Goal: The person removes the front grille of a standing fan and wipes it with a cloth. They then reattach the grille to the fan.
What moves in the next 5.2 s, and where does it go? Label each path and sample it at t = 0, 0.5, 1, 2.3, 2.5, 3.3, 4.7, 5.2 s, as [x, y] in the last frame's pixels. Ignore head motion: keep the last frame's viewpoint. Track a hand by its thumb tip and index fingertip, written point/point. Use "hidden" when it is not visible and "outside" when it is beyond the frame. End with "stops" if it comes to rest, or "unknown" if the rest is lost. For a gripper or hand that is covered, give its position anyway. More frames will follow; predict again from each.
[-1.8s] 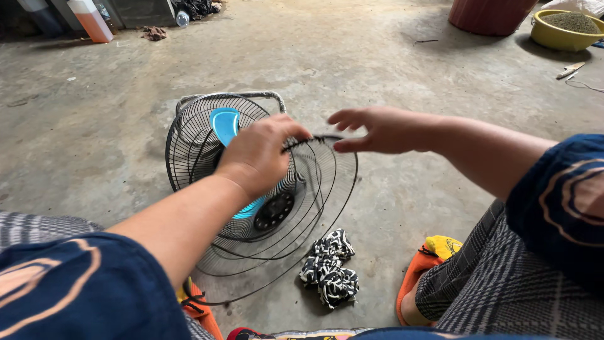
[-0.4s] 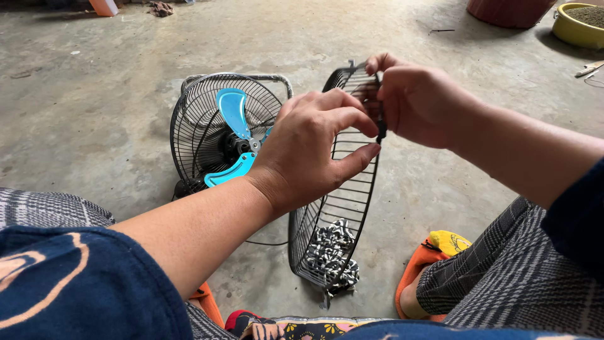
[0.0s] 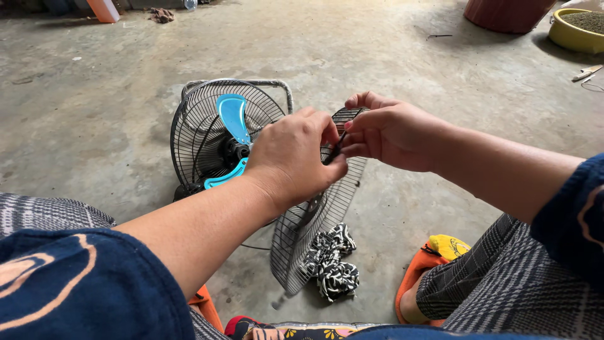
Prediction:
round black wire front fan grille: [316, 203] [320, 193] [327, 187] [299, 214] [299, 215] [274, 157] [157, 73] [286, 108]
black-and-white patterned cloth: [330, 263] [330, 263] [330, 263] [330, 263] [330, 263] [330, 263] [324, 179] [363, 142]
left hand: [345, 158]/[329, 143] [331, 158]/[320, 141] [301, 160]/[316, 133] [311, 160]/[324, 126] [311, 162]/[326, 128] [232, 79]/[231, 93] [22, 39]/[23, 46] [175, 69]/[196, 89]
right hand: [354, 124]/[347, 108] [338, 125]/[326, 120] [342, 119]/[345, 111] [332, 136]/[349, 153] [334, 140]/[351, 154] [358, 179]/[357, 187] [337, 178]/[332, 176] [354, 95]/[341, 96]

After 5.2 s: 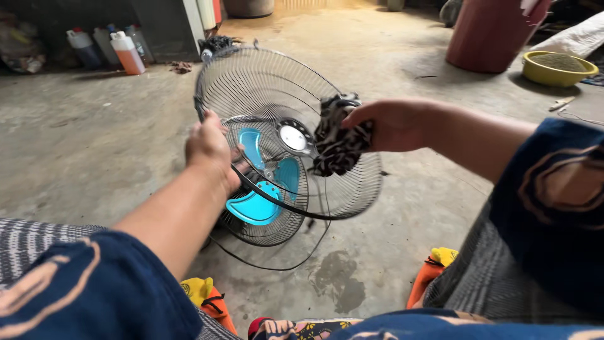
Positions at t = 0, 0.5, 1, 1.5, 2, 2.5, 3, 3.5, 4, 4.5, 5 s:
round black wire front fan grille: [293, 137] [355, 175] [368, 181] [352, 178] [357, 176] [340, 152] [336, 160] [324, 154] [330, 148] [324, 134] [322, 132]
black-and-white patterned cloth: [340, 135] [295, 168] [340, 175] [320, 203] [319, 208] [323, 167] [309, 195] [309, 185] [324, 190] [309, 178] [330, 152]
left hand: [206, 113]/[220, 127] [282, 165]/[287, 166] [296, 172]/[297, 178] [282, 178]/[299, 178] [282, 177]/[304, 181] [262, 164]/[281, 166] [255, 168]/[274, 170] [255, 158]/[274, 164] [252, 158]/[265, 158] [243, 142]/[261, 140] [243, 142]/[258, 141]
right hand: [347, 122]/[336, 124] [301, 200]/[290, 170] [337, 173]/[328, 151] [311, 202]/[302, 192] [315, 220]/[298, 198] [332, 180]/[309, 155] [315, 200]/[293, 190] [332, 209]/[303, 195] [333, 193]/[307, 184] [325, 211]/[296, 199] [343, 155]/[320, 134]

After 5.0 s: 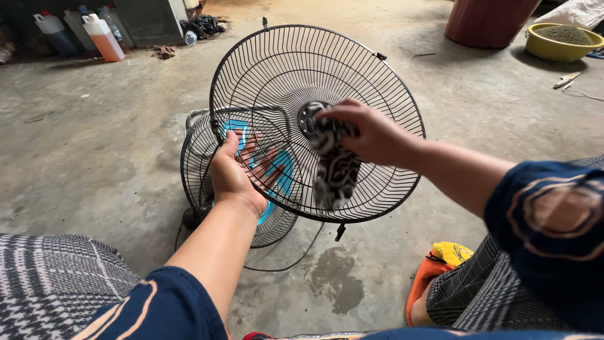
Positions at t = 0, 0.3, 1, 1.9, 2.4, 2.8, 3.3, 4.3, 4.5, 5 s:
round black wire front fan grille: [318, 122] [299, 131] [309, 127] [315, 150] [333, 145] [328, 152] [320, 143] [320, 153] [331, 161] [339, 160]
black-and-white patterned cloth: [333, 156] [308, 194] [320, 169] [310, 182] [328, 176] [320, 204] [351, 171] [311, 182] [339, 201] [356, 182]
left hand: [227, 132]/[245, 131] [218, 127]/[239, 135] [223, 125]/[240, 131] [301, 144]/[309, 154] [251, 139]/[289, 155] [251, 139]/[292, 153] [249, 140]/[280, 156] [304, 141]/[297, 149] [288, 143]/[306, 150] [289, 156]/[296, 158]
right hand: [340, 149]/[315, 125] [324, 214]/[292, 203] [315, 181]/[300, 157] [304, 209]/[301, 173] [321, 181]/[303, 164] [307, 201]/[292, 187] [342, 163]/[335, 148] [306, 215]/[295, 172] [313, 209]/[309, 175] [338, 176]/[335, 150]

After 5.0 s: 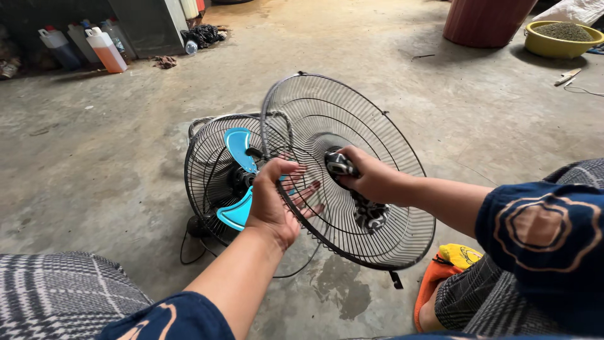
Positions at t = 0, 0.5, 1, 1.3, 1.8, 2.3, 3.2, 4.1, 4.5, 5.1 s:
round black wire front fan grille: [340, 166] [322, 146] [325, 155] [312, 155] [331, 160] [310, 156] [307, 141] [314, 162] [306, 159] [309, 147]
black-and-white patterned cloth: [357, 187] [339, 167] [334, 215] [369, 212] [323, 211] [361, 214] [346, 166] [377, 174] [321, 203] [371, 181]
left hand: [290, 164]/[297, 165] [268, 147]/[275, 153] [265, 154]/[270, 157] [262, 153]/[266, 154] [275, 155]/[280, 158] [257, 156]/[269, 160] [250, 138]/[256, 139] [251, 158]/[258, 161] [257, 153]/[261, 157] [249, 152]/[255, 155]
right hand: [339, 182]/[336, 156] [327, 150]/[321, 139] [317, 222]/[299, 208] [369, 228]/[344, 220] [301, 210]/[282, 196] [348, 228]/[330, 219] [335, 181]/[335, 152] [362, 175]/[363, 155] [336, 220]/[312, 190] [360, 188]/[352, 165]

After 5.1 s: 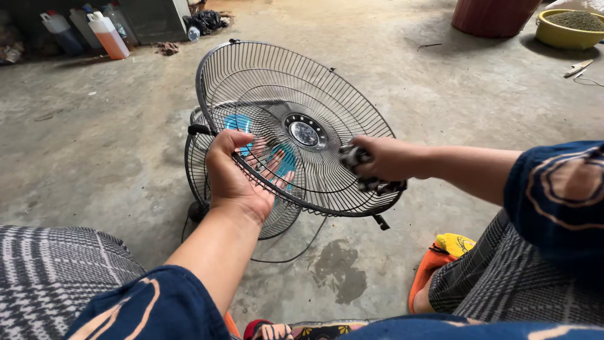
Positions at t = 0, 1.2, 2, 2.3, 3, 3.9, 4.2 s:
round black wire front fan grille: [303, 131] [301, 138] [288, 138] [281, 142] [319, 155] [335, 160] [318, 149]
black-and-white patterned cloth: [368, 168] [356, 207] [341, 195] [347, 189] [357, 194] [334, 176] [377, 202]
left hand: [242, 135]/[250, 140] [243, 144]/[246, 144] [222, 136]/[234, 137] [212, 128]/[227, 129] [266, 150]/[279, 151] [281, 160]/[289, 151] [264, 149]/[271, 148]
right hand: [357, 174]/[350, 152] [373, 207]/[328, 207] [370, 239]/[333, 194] [361, 207]/[338, 185] [339, 193]/[336, 184] [349, 195]/[314, 179] [390, 202]/[359, 204]

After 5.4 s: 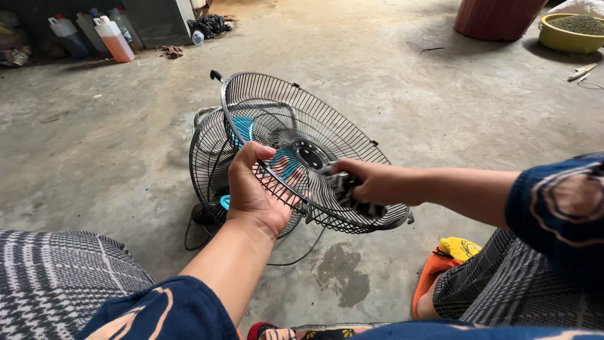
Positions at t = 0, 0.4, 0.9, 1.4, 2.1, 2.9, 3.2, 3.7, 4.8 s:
round black wire front fan grille: [312, 155] [330, 155] [322, 153] [312, 157] [310, 161] [313, 153] [318, 155] [295, 166] [311, 150]
black-and-white patterned cloth: [353, 192] [346, 208] [343, 215] [352, 207] [315, 191] [360, 180] [320, 192] [333, 189] [333, 182]
left hand: [267, 146]/[273, 151] [278, 152]/[281, 155] [274, 149]/[280, 153] [259, 149]/[268, 154] [266, 150]/[272, 153] [260, 144]/[269, 145] [263, 149]/[275, 151] [235, 125]/[255, 140] [265, 138]/[281, 141]
right hand: [357, 197]/[331, 178] [360, 218]/[317, 211] [348, 214]/[304, 197] [370, 211]/[340, 212] [327, 207]/[293, 190] [353, 180]/[330, 167] [320, 178]/[291, 162] [353, 224]/[345, 207] [338, 199]/[321, 165]

